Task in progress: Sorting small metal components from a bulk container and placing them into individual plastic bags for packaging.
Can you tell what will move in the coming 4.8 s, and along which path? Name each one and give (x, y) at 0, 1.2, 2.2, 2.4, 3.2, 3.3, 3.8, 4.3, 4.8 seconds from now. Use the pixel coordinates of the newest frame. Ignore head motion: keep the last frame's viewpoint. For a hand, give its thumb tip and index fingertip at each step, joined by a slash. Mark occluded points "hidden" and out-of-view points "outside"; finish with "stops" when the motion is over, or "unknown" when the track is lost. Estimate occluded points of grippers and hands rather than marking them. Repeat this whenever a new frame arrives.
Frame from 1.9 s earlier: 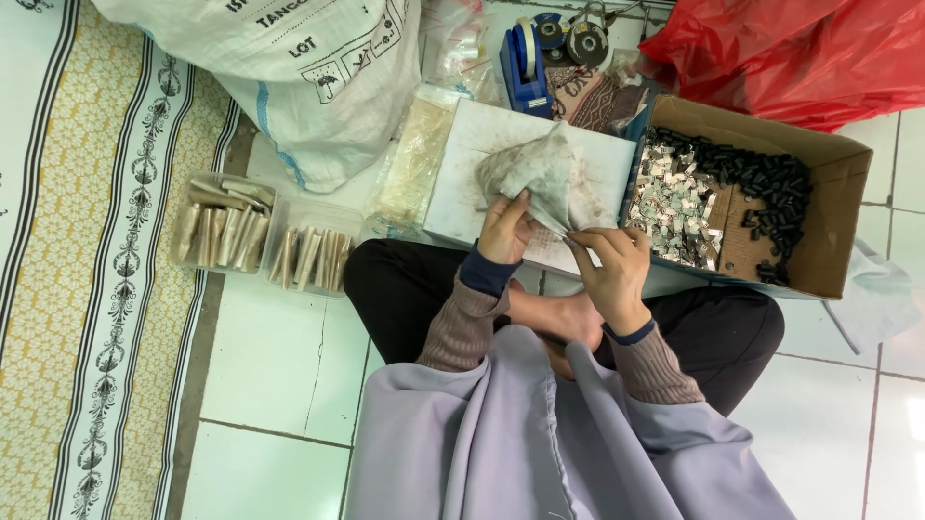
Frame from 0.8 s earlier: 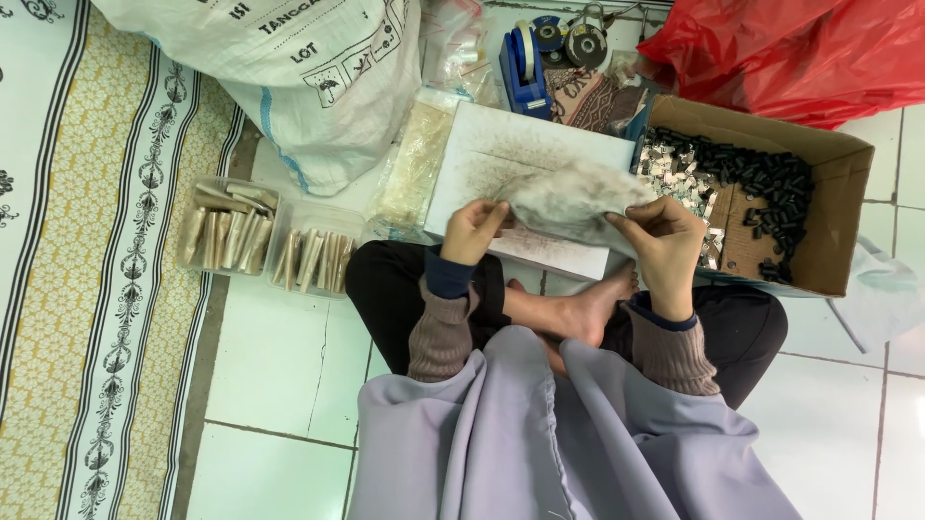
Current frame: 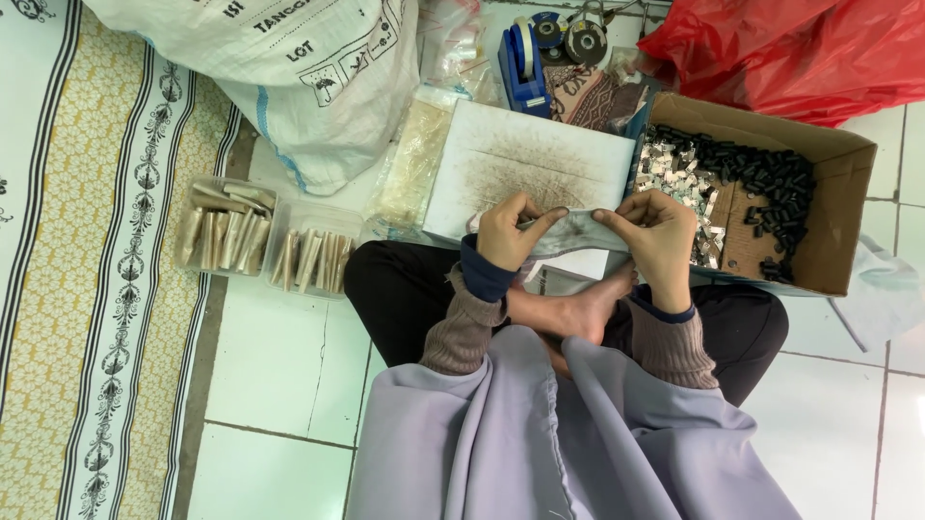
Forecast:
stained grey cloth: (572, 235) (577, 231) (582, 211) (549, 227) (579, 233) (569, 228) (558, 243) (559, 214) (555, 202)
left hand: (563, 211)/(539, 222) (565, 219)/(539, 230) (529, 219)/(522, 217) (541, 220)/(543, 217) (551, 230)/(556, 227) (540, 220)/(550, 215) (549, 224)/(531, 236) (536, 226)/(527, 220) (548, 232)/(537, 235)
right hand: (596, 213)/(619, 213) (602, 213)/(601, 208) (649, 185)/(646, 177) (606, 198)/(606, 161) (626, 202)/(605, 203) (615, 209)/(594, 185) (572, 221)/(583, 224) (677, 207)/(646, 179) (613, 238)/(612, 196)

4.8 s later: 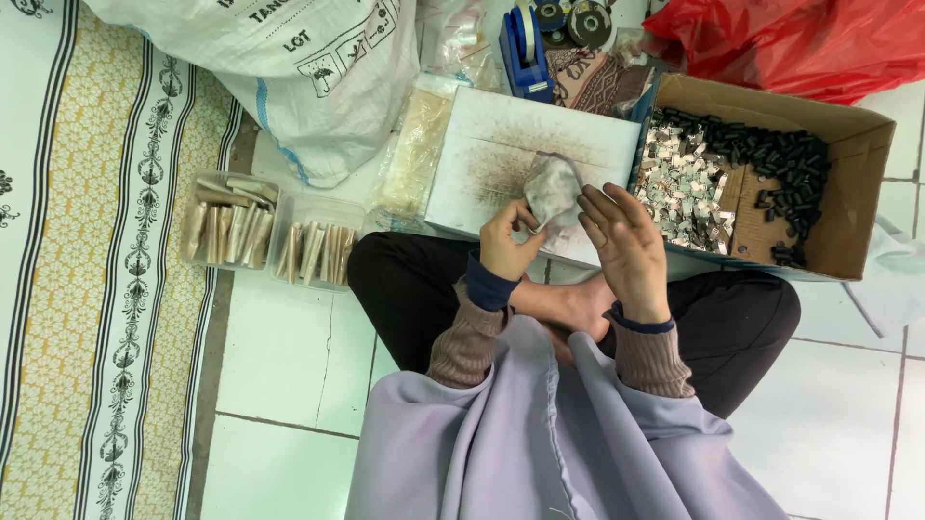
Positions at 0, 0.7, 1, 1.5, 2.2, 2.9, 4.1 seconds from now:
stained grey cloth: (552, 192) (561, 211) (560, 215) (538, 220) (546, 222) (539, 237) (610, 51)
left hand: (546, 222)/(535, 227) (555, 233)/(559, 225) (548, 237)/(551, 226) (552, 242)/(552, 223) (550, 242)/(550, 226) (545, 241)/(546, 232) (602, 107)/(604, 78)
right hand: (611, 226)/(610, 184) (571, 237)/(587, 219) (577, 240)/(600, 218) (574, 245)/(572, 240) (574, 256)/(590, 218) (562, 251)/(568, 227) (615, 88)/(628, 44)

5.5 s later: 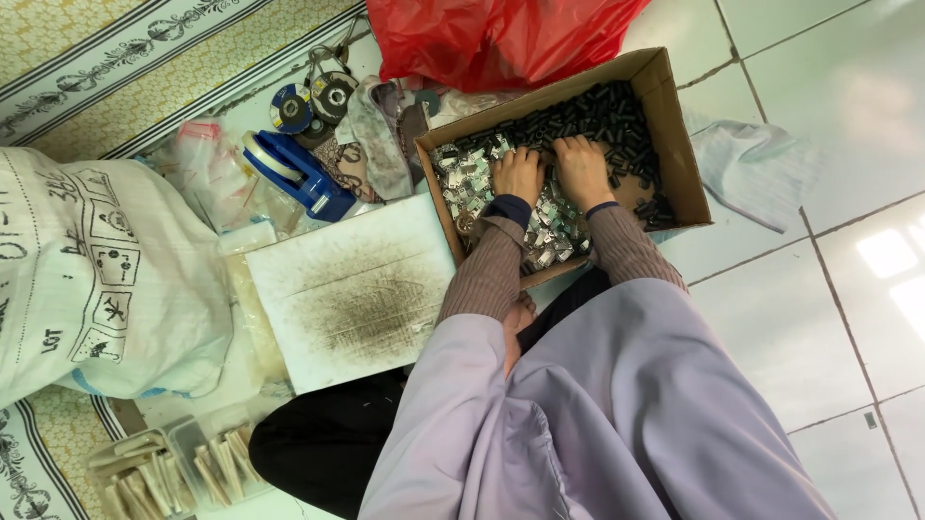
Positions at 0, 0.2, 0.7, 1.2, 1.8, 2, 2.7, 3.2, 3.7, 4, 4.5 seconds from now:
small black cylindrical part: hidden hidden hidden (495, 195) (378, 312) (377, 309) (365, 295) stops
small black cylindrical part: hidden hidden hidden (615, 181) (402, 301) (389, 280) stops
left hand: (540, 167)/(534, 156) (537, 165)/(543, 145) (540, 163)/(544, 155) (501, 190)/(497, 178) (386, 297)/(377, 292) (387, 296)/(373, 287) (540, 203)/(539, 188) (545, 193)/(543, 184) (517, 191)/(521, 182) (513, 190)/(517, 184) (511, 192)/(514, 187)
right hand: (561, 151)/(557, 145) (558, 157)/(554, 151) (562, 168)/(560, 152) (612, 179)/(618, 172) (409, 299)/(397, 290) (414, 292)/(402, 276) (575, 198)/(579, 183) (557, 205)/(553, 187) (594, 222)/(593, 212) (600, 222)/(608, 215) (599, 190)/(612, 167)

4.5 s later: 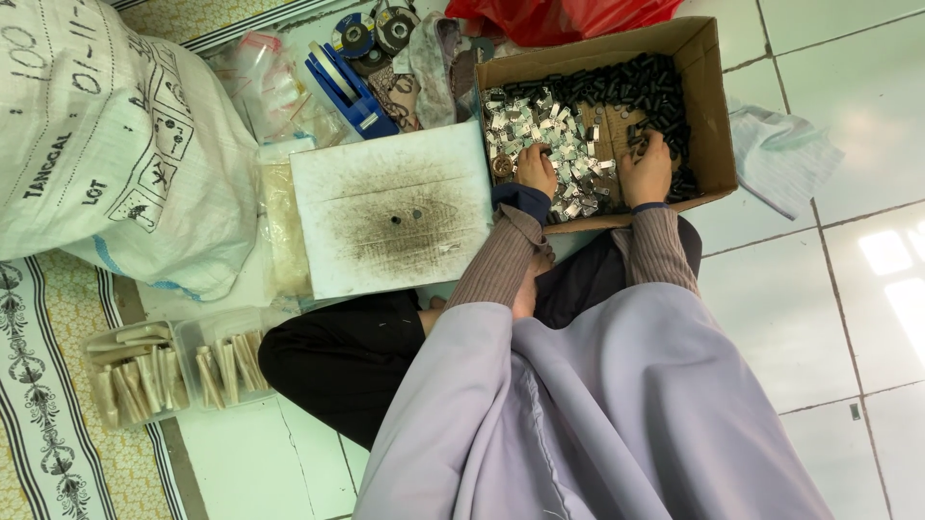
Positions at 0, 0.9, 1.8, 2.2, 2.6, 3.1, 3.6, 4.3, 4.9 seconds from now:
small black cylindrical part: hidden (615, 140) (430, 205) stops
small black cylindrical part: hidden (532, 157) (414, 227) (398, 227) stops
left hand: (542, 152)/(545, 148) (538, 161)/(530, 148) (426, 234)/(402, 223) (561, 171)/(561, 156) (541, 180)/(548, 169) (551, 175)/(547, 179) (549, 175)/(544, 168) (564, 175)/(568, 173) (559, 176)/(563, 178)
right hand: (631, 156)/(647, 134) (609, 142)/(610, 137) (513, 155)/(511, 151) (593, 164)/(594, 155) (591, 178)/(591, 166) (584, 175)/(588, 171) (596, 178)/(598, 161) (594, 168)/(603, 145) (586, 172)/(577, 163)

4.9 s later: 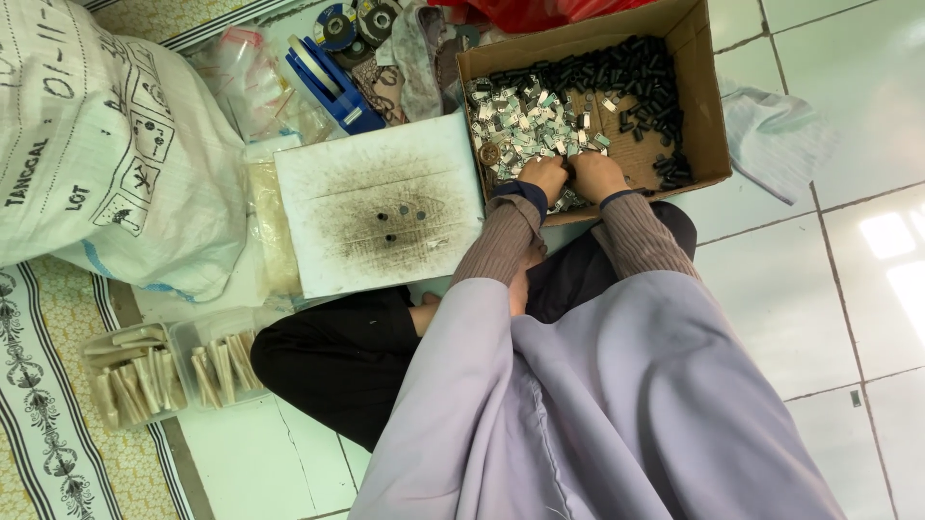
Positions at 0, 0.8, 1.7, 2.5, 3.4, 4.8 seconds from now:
small black cylindrical part: hidden hidden (482, 196) (418, 236) (404, 224) (404, 224)
left hand: (553, 180)/(558, 181) (560, 183)/(564, 185) (488, 194)/(484, 184) (439, 250)/(427, 245) (545, 183)/(548, 188) (561, 169)/(563, 163)
right hand: (580, 176)/(571, 166) (638, 136)/(642, 119) (560, 162)/(564, 142) (546, 160)/(549, 147) (649, 173)/(655, 165) (633, 165)/(635, 152)

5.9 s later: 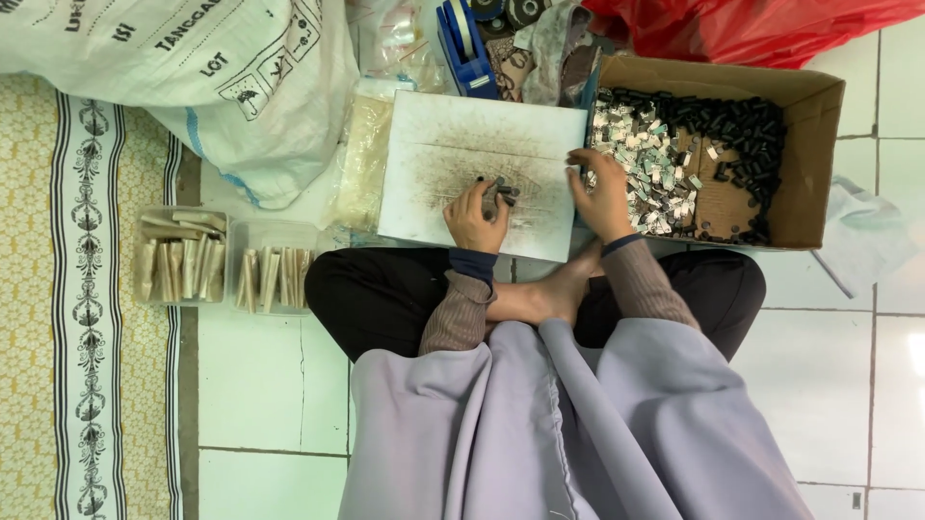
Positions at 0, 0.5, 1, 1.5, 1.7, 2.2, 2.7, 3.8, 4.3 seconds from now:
left hand: (499, 192)/(493, 180) (648, 188)/(661, 176) (653, 193)/(656, 196) (665, 182)/(667, 178) (651, 155)/(652, 150) (456, 200)/(455, 191) (483, 191)/(480, 173) (629, 181)/(639, 183) (633, 176)/(635, 182)
right hand: (570, 169)/(570, 152) (716, 205)/(747, 184) (745, 203)/(748, 204) (747, 201)/(753, 202) (720, 175)/(735, 173) (501, 202)/(504, 196) (620, 146)/(625, 137) (733, 210)/(745, 198) (726, 204)/(744, 192)

